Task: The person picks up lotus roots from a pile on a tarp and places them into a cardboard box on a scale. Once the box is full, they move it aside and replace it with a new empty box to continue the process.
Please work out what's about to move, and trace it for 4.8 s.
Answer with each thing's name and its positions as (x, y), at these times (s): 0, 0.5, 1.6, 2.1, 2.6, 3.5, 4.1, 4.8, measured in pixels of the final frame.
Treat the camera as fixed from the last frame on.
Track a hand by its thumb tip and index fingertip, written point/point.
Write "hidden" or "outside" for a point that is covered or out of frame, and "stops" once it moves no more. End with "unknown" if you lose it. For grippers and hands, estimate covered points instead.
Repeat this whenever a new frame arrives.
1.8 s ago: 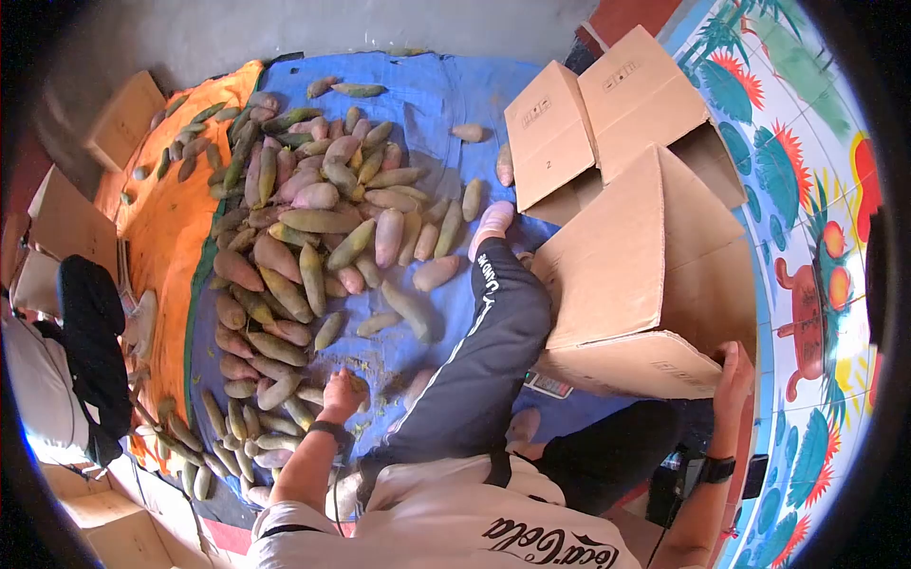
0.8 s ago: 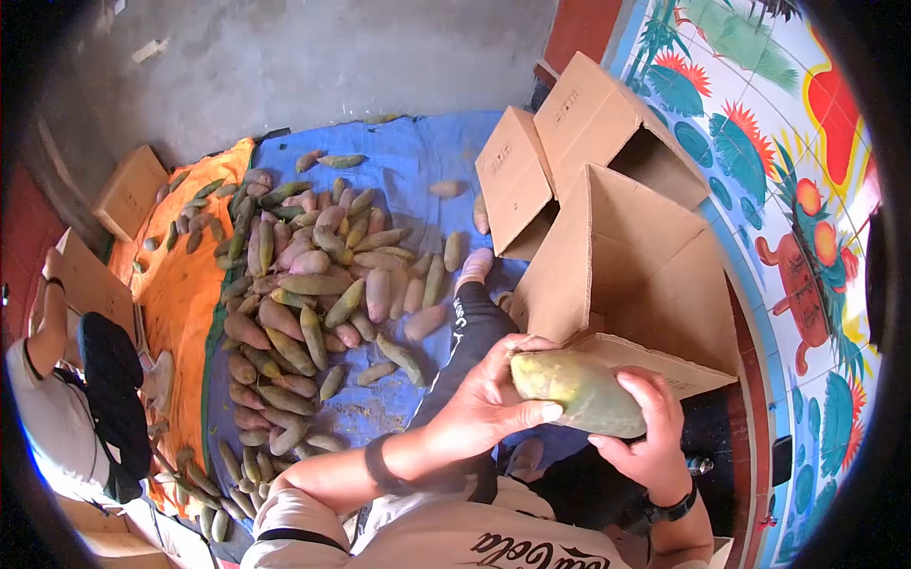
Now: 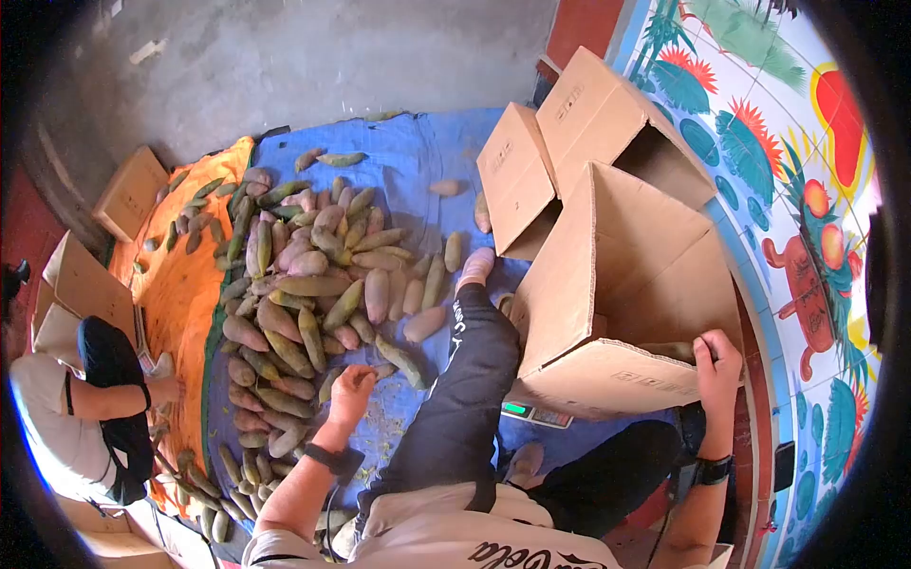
left hand: (372, 376)/(373, 372) (330, 422)/(329, 421) (308, 450)/(306, 441) (306, 467)/(303, 463) (304, 455)/(299, 452) (373, 369)/(371, 371) (412, 346)/(408, 333) (399, 354)/(392, 345)
right hand: (700, 341)/(703, 347) (700, 351)/(698, 360) (704, 351)/(698, 356) (704, 352)/(698, 356) (703, 348)/(698, 353) (683, 351)/(689, 353) (679, 357)/(690, 363) (675, 369)/(695, 357)

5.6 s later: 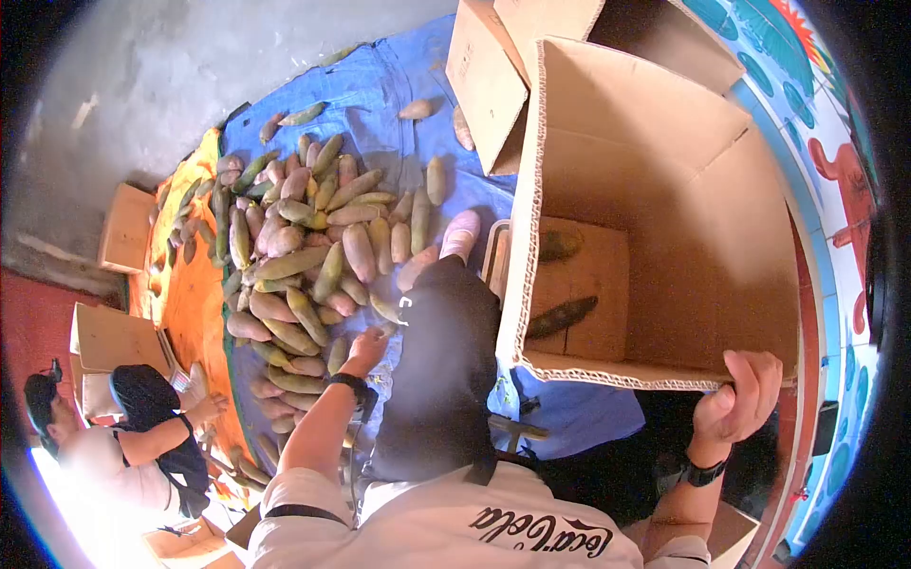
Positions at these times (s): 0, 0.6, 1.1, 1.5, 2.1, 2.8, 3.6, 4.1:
large open cardboard box: (648, 235) (625, 228) (634, 236) (636, 240) (624, 225) (671, 229) (700, 264) (698, 260)
plump pink tuber: (417, 269) (417, 269) (420, 266) (423, 271) (381, 308) stops
plump brownish-pink tuber: hidden hidden hidden hidden hidden (358, 353) (585, 295) (573, 305)
left hand: (385, 340)/(380, 334) (404, 307)/(397, 288) (417, 289)/(399, 269) (426, 289)/(403, 283) (405, 361)/(401, 346) (361, 375)/(344, 361) (569, 369)/(570, 260) (589, 334)/(607, 289)
right hand: (723, 390)/(733, 353) (733, 401)/(743, 351) (743, 423)/(758, 367) (750, 425)/(763, 371) (733, 397)/(742, 349) (720, 381)/(727, 354) (713, 372)/(727, 359) (710, 372)/(724, 360)

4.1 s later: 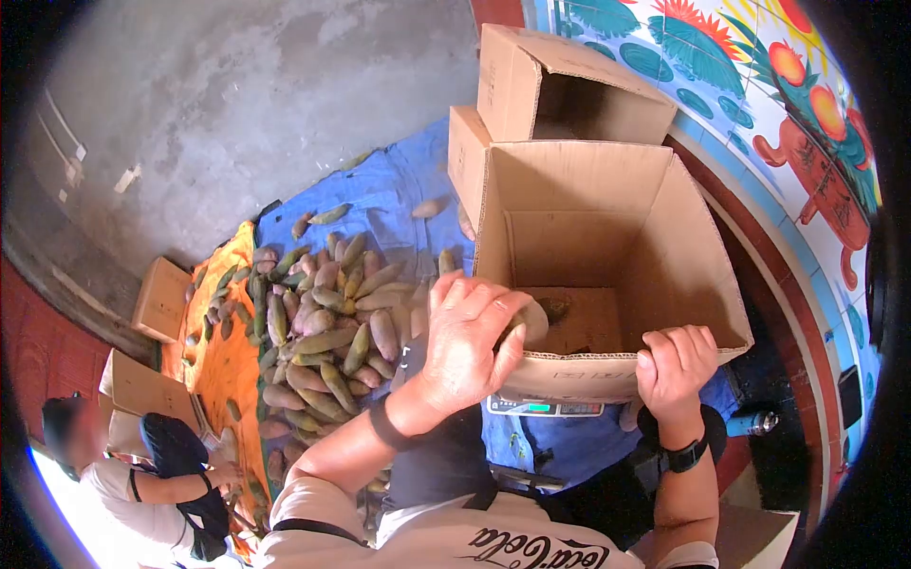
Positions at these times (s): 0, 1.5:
large open cardboard box: (601, 270) (580, 253)
left hand: (519, 329)/(523, 298) (381, 357)/(376, 356)

